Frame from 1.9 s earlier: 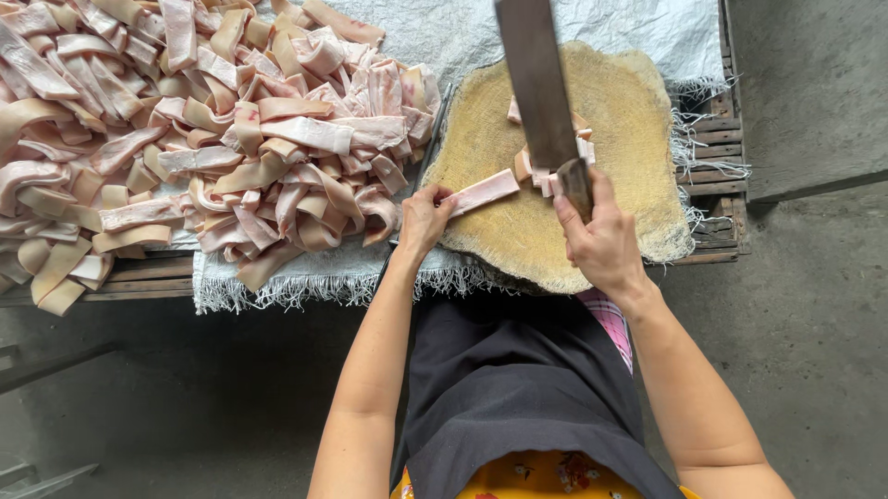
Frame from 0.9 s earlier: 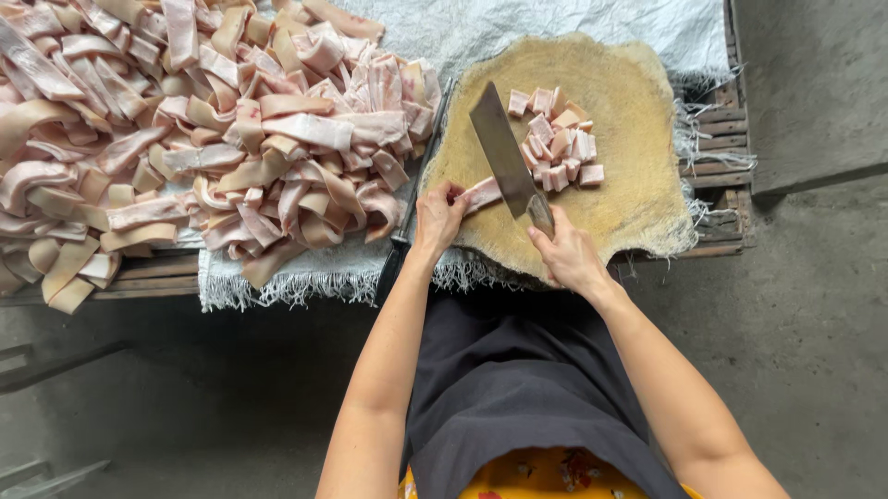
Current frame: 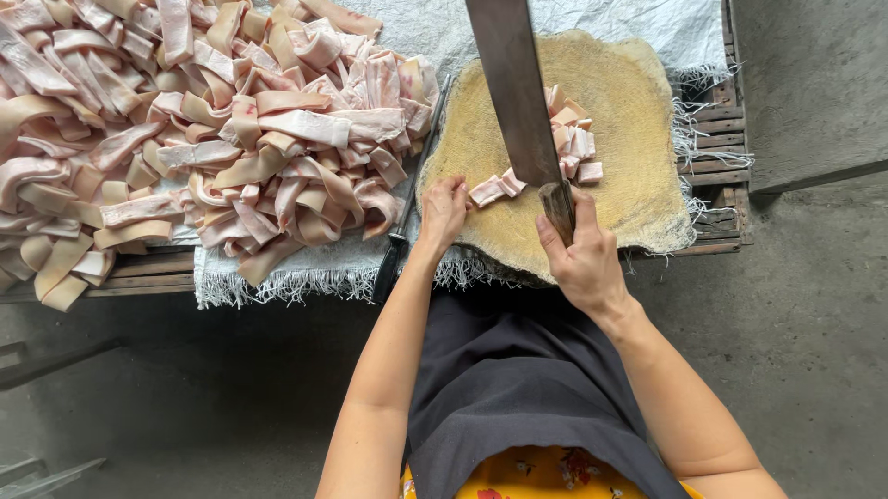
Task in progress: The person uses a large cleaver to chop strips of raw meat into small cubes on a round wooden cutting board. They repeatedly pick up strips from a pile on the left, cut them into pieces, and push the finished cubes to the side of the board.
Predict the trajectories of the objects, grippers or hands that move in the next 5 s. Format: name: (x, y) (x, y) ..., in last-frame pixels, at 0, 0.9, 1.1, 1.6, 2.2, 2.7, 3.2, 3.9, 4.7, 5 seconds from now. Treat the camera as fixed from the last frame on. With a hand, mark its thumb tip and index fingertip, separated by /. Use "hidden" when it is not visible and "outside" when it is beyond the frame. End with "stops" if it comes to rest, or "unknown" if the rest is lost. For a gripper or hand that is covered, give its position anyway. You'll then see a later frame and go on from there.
large steel cleaver: (524, 111) (467, 203) (496, 183) (540, 163) (542, 165) (528, 134) (498, 163) (552, 172) (522, 160) (515, 187)
wide pink meat strip: hidden hidden hidden (365, 101) (476, 197) (477, 199) (464, 205) (444, 200) stops
heap of meat cubes: (569, 140) (569, 140) (542, 138) (569, 141) (561, 144) stops
left hand: (463, 185)/(463, 180) (387, 141)/(397, 102) (380, 124)/(381, 113) (388, 138)/(369, 126) (443, 203)/(442, 202) (445, 210)/(435, 203) (438, 207)/(431, 201) (504, 174)/(519, 170) (471, 203)/(457, 198) (502, 213)/(496, 203)
right hand: (542, 222)/(554, 202) (503, 263)/(514, 239) (531, 246)/(543, 233) (558, 229)/(578, 208) (561, 232)/(579, 212) (552, 221)/(566, 196) (530, 231)/(539, 226) (570, 248)/(583, 227) (554, 254)/(565, 226) (548, 255)/(558, 237)

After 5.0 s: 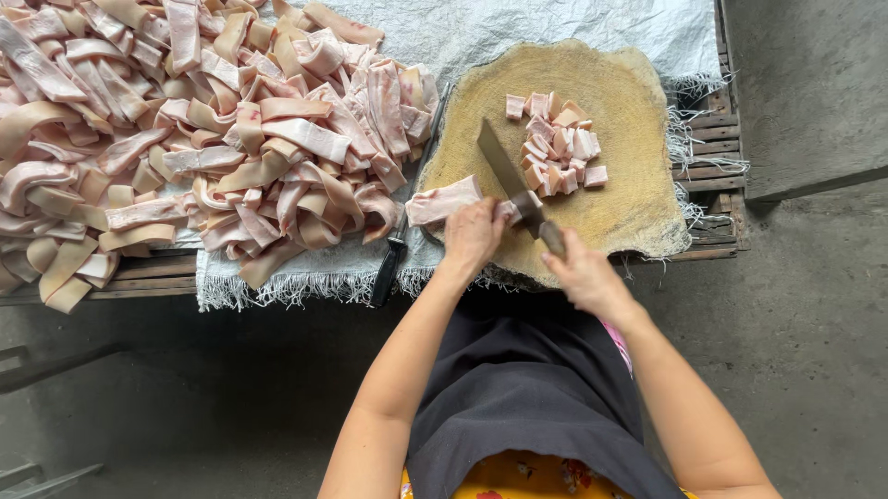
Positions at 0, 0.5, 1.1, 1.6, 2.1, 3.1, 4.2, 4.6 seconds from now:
large steel cleaver: (515, 187) (609, 140) (504, 168) (513, 171) (485, 173) (488, 158) (529, 135) (496, 160)
wide pink meat strip: (443, 201) (443, 201) (449, 199) (473, 193) (468, 201) (457, 203) (477, 190) (479, 189)
left hand: (503, 213)/(496, 204) (541, 204)/(524, 172) (423, 198)/(409, 189) (451, 200)/(441, 194) (448, 201)/(441, 197) (438, 209)/(439, 194) (467, 185)/(458, 182) (468, 189)/(460, 186)
right hand: (547, 254)/(558, 237) (607, 214)/(611, 215) (533, 237)/(545, 218) (537, 233)/(553, 211) (510, 234)/(523, 209) (516, 218)/(530, 201) (550, 208)/(560, 193) (527, 230)/(538, 222)

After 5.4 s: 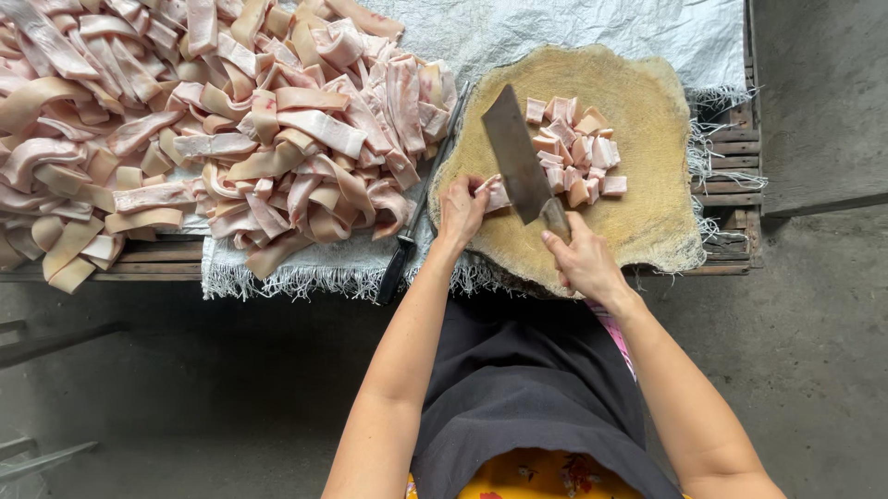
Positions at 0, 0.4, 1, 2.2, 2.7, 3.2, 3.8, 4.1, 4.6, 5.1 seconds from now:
large steel cleaver: (520, 166) (502, 173) (490, 134) (552, 163) (561, 163) (555, 163) (523, 170) (541, 133) (506, 160) (557, 102)
long pink meat strip: (404, 105) (404, 105) (404, 105) (424, 98) (427, 95) (494, 199) (490, 204) (492, 187) (472, 194) (486, 191)
heap of meat cubes: (576, 151) (576, 151) (576, 151) (579, 128) (582, 155) stops
left hand: (484, 185)/(480, 181) (483, 185)/(477, 174) (492, 194)/(483, 179) (448, 127)/(418, 120) (430, 93)/(434, 90) (461, 199)/(455, 197) (457, 207)/(449, 201) (461, 207)/(457, 203) (440, 204)/(436, 193) (459, 204)/(455, 198)
right hand: (544, 231)/(552, 224) (529, 240)/(545, 218) (514, 203)/(529, 189) (566, 233)/(581, 223) (571, 231)/(587, 224) (567, 231)/(582, 224) (544, 234)/(561, 219) (565, 219)/(577, 200) (530, 224)/(547, 208) (570, 213)/(589, 192)

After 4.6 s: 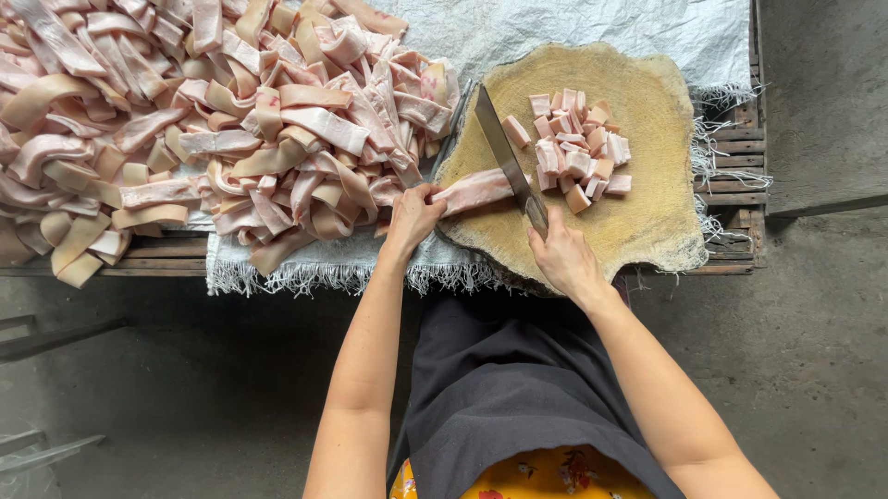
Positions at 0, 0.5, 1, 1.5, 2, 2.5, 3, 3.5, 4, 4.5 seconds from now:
large steel cleaver: (509, 158) (561, 99) (540, 143) (528, 155) (575, 102) (515, 167) (558, 101) (556, 103) (527, 173) (489, 179)
long pink meat strip: (475, 191) (489, 188) (485, 191) (489, 188) (487, 196) (476, 204) (492, 198) (495, 196) (492, 195) (489, 202)
left hand: (443, 202)/(439, 191) (462, 202)/(458, 196) (464, 202)/(457, 194) (471, 204)/(462, 197) (463, 206)/(454, 201) (454, 210)/(445, 204) (475, 203)/(467, 201) (483, 198)/(474, 196) (483, 189)/(478, 186) (478, 186)/(473, 180)
right hand: (533, 222)/(550, 206) (573, 210)/(592, 189) (560, 221)/(573, 203) (553, 236)/(563, 221) (584, 205)/(600, 186) (546, 230)/(556, 222) (557, 224)/(575, 203) (568, 212)/(578, 198) (551, 240)/(563, 223) (519, 248)/(538, 229)

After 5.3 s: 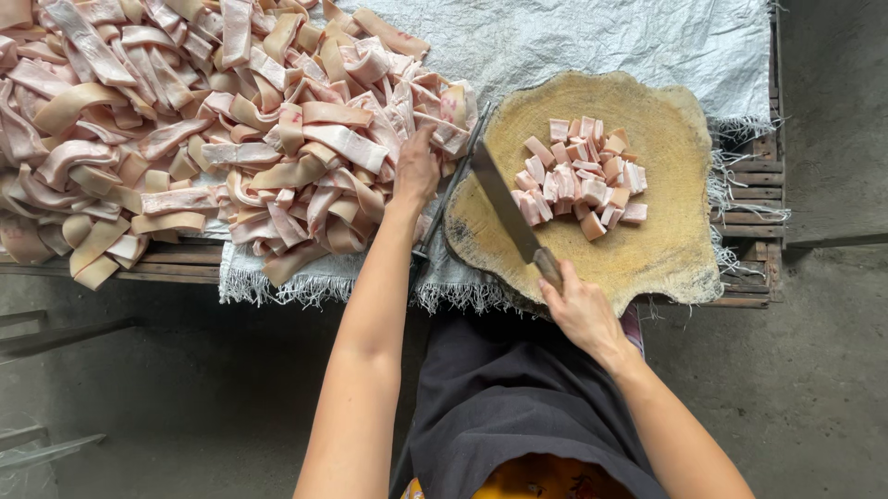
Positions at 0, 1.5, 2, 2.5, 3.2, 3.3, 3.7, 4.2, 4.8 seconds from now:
large steel cleaver: (511, 212) (576, 129) (569, 125) (559, 158) (574, 125) (557, 125) (538, 186) (507, 195) (674, 160)
slim pale meat strip: (433, 133) (491, 220) (494, 217) (491, 219) (498, 215) (497, 215) (492, 219) (500, 218) hidden
left hand: (431, 153)/(434, 122) (456, 226)/(450, 218) (465, 221)/(459, 215) (471, 217)/(466, 212) (484, 212)/(477, 207) (486, 212)/(479, 207) (486, 208)/(481, 205) (485, 206)/(482, 197) (563, 240)/(520, 176)
right hand: (544, 280)/(556, 268) (572, 245)/(589, 229) (577, 234)/(596, 218) (577, 241)/(589, 231) (578, 236)/(593, 227) (556, 244)/(570, 233) (565, 255)/(575, 244) (527, 264)/(548, 247) (653, 236)/(676, 226)

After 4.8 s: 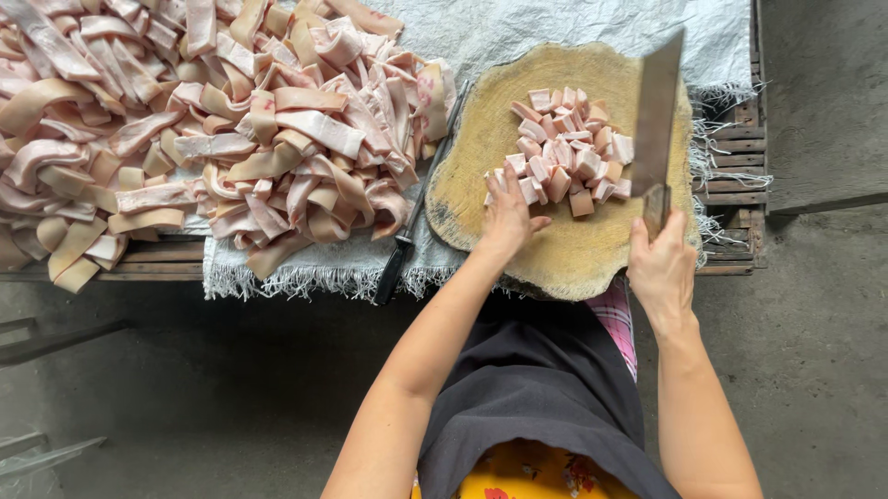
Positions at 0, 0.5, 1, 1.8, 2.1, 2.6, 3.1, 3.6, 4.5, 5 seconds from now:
large steel cleaver: (655, 134) (637, 127) outside (575, 151) (577, 158) (555, 163) (550, 127) (543, 177) (539, 122) (574, 107)
ragged fatty meat strip: (433, 100) (433, 100) (433, 100) (430, 99) (461, 140) (500, 200) (496, 204) (487, 209) (498, 199) (499, 199)
heap of meat cubes: (566, 150) (580, 97) outside (515, 29) stops
left hand: (549, 222)/(502, 159) (585, 164)/(570, 115) (538, 25)/outside (430, 106)/(415, 101) (453, 148)/(463, 147) (473, 207)/(466, 198) (467, 212)/(459, 206) (468, 212)/(460, 205) (484, 202)/(476, 195) (484, 198)/(480, 192)
right hand: (637, 214)/(659, 202) (608, 203)/(626, 200) (586, 73)/(597, 73) (579, 232)/(598, 218) (582, 235)/(599, 223) (573, 243)/(589, 225) (578, 234)/(592, 218) (566, 240)/(581, 228) (544, 234)/(560, 220) (573, 229)/(584, 223)

